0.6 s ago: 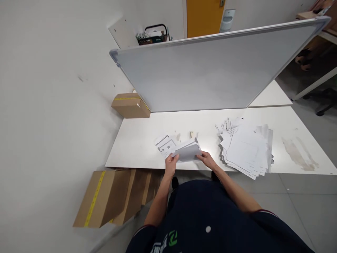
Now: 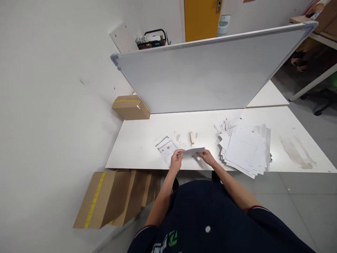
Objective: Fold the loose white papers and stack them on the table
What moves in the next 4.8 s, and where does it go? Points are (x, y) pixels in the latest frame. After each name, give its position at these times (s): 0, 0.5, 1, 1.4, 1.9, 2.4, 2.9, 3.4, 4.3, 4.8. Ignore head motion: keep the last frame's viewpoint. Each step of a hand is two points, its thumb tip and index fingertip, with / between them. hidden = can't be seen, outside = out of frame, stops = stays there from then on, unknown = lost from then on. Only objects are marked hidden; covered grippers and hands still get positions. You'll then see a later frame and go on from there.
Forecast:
blank white paper sheets: (192, 153) (191, 151) (188, 150) (189, 153) (193, 154) (193, 160) (201, 159) (203, 155) (213, 157) (246, 146)
left hand: (183, 153)/(184, 151) (182, 153)/(182, 151) (179, 151)/(180, 149) (177, 149)/(178, 147) (185, 154)/(185, 153) (182, 151)/(181, 150) (191, 160)/(189, 156) (191, 152)/(190, 144) (184, 156)/(182, 148) (174, 169)/(173, 159)
right hand: (197, 153)/(196, 152) (196, 153)/(195, 154) (196, 153)/(194, 150) (196, 153)/(195, 153) (199, 153)/(197, 153) (197, 156)/(197, 157) (205, 157)/(206, 158) (207, 154)/(208, 154) (220, 156)/(220, 157) (250, 147)/(256, 145)

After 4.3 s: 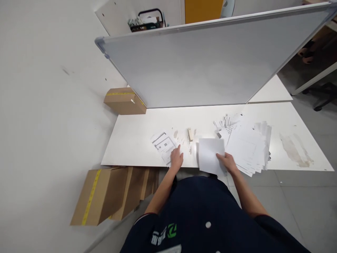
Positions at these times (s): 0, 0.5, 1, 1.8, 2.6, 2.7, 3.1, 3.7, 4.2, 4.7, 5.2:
blank white paper sheets: (212, 156) (246, 145) (246, 148) stops
bordered certificate sheets with round stamp: (166, 149) (166, 149) (166, 149) (166, 149) (166, 149) (166, 149) (166, 154) (175, 160) (179, 153) (175, 161) (176, 168)
left hand: (182, 153)/(180, 145) (172, 166)/(170, 157) (171, 162)/(172, 159) (171, 165)/(172, 158) (171, 166)/(172, 159) (171, 165)/(172, 160) (166, 158)/(168, 159) (173, 170)/(174, 166) (174, 167)/(173, 170) (172, 173)/(174, 172) (179, 171)/(178, 169)
right hand: (218, 154)/(218, 155) (249, 146)/(255, 144) (188, 157)/(186, 153) (189, 158)/(186, 153) (191, 158)/(189, 153) (191, 158)/(189, 153) (191, 157)/(189, 153) (190, 157)/(192, 159) (192, 153)/(193, 155) (188, 158)/(190, 158) (188, 159)/(190, 157)

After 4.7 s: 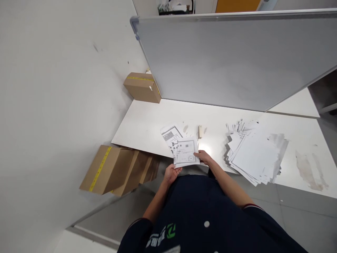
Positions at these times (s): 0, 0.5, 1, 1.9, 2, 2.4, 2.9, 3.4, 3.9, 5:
bordered certificate sheets with round stamp: (186, 153) (186, 157) (188, 154) (192, 145) (192, 145) (193, 148) (192, 151) (197, 156) (205, 156) (208, 151)
left hand: (176, 165)/(178, 164) (182, 165)/(182, 162) (179, 153)/(179, 150) (184, 144)/(184, 146) (184, 143)/(182, 147) (183, 149)/(181, 141) (184, 154)/(188, 150) (183, 147)/(183, 147) (188, 149)/(188, 147) (194, 142)/(198, 136)
right hand: (193, 154)/(195, 154) (193, 155)/(195, 154) (194, 153)/(193, 151) (200, 146)/(199, 144) (200, 146)/(198, 145) (206, 148)/(204, 148) (206, 152)/(202, 151) (203, 151)/(203, 153) (210, 157)/(209, 157) (213, 152)/(212, 153)

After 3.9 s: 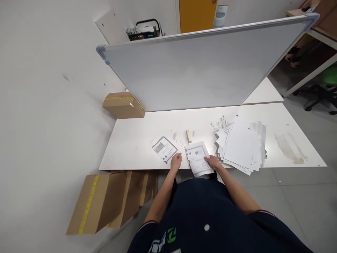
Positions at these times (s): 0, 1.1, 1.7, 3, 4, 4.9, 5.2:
bordered certificate sheets with round stamp: (199, 158) (202, 153) (234, 145) (240, 147) stops
bordered sheet with dark printed block: (164, 149) (164, 149) (164, 149) (186, 159) (195, 160) (200, 161) hidden
white sheet with faint print: hidden hidden hidden (167, 148) (167, 148) (189, 158) (194, 161)
left hand: (181, 156)/(182, 154) (186, 148)/(189, 140) (173, 159)/(170, 152) (184, 172)/(184, 172) (170, 164)/(171, 163) (187, 173)/(189, 173) (189, 178)/(191, 175)
right hand: (204, 158)/(204, 158) (207, 153)/(206, 153) (241, 149)/(240, 149) (193, 159)/(194, 161) (202, 160)/(201, 161) (203, 157)/(201, 160) (199, 162)/(199, 161)

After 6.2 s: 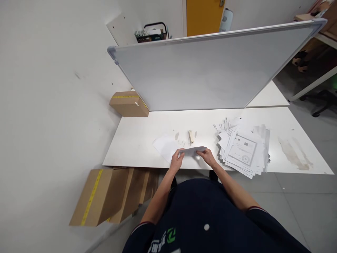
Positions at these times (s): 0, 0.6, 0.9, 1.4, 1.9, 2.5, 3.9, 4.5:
white sheet with faint print: (193, 151) (191, 152) (192, 152) (190, 154) (191, 156) (193, 155) (203, 154) (221, 155)
left hand: (184, 153)/(185, 150) (184, 155)/(186, 152) (184, 154)/(186, 154) (184, 157)/(177, 147) (185, 159)/(187, 156) (181, 152)/(181, 150) (190, 150)/(190, 142) (176, 159)/(172, 152)
right hand: (198, 152)/(197, 151) (199, 152)/(197, 150) (199, 153)/(197, 152) (203, 152)/(201, 152) (203, 155)/(200, 155) (200, 152)/(199, 152) (208, 151)/(209, 153) (229, 154)/(230, 156)

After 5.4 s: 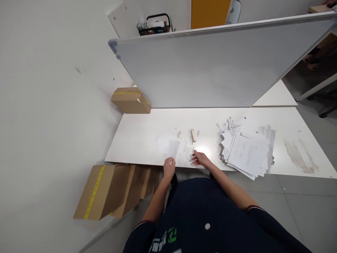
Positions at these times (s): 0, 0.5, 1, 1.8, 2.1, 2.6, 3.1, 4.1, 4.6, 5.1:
plain white sheet: (171, 146) (192, 160) (197, 159) (197, 158) (198, 160) (199, 175) hidden hidden hidden hidden
plain white sheet: hidden (168, 145) (168, 145) (167, 144) (180, 149) (193, 157) (188, 151) (190, 150) (191, 146) (191, 147)
left hand: (173, 160)/(175, 159) (183, 170)/(183, 169) (171, 162)/(172, 162) (166, 155)/(167, 155) (178, 165)/(181, 160) (183, 170)/(185, 165) (179, 153)/(180, 150) (184, 151)/(184, 153) (184, 149)/(183, 146) (184, 148)/(183, 147)
right hand: (195, 150)/(193, 156) (199, 160)/(200, 161) (203, 160)/(203, 162) (203, 160)/(203, 161) (202, 160)/(202, 160) (200, 162)/(200, 160) (199, 154)/(197, 153) (199, 146)/(199, 145) (200, 147)/(199, 146) (199, 149)/(197, 145)

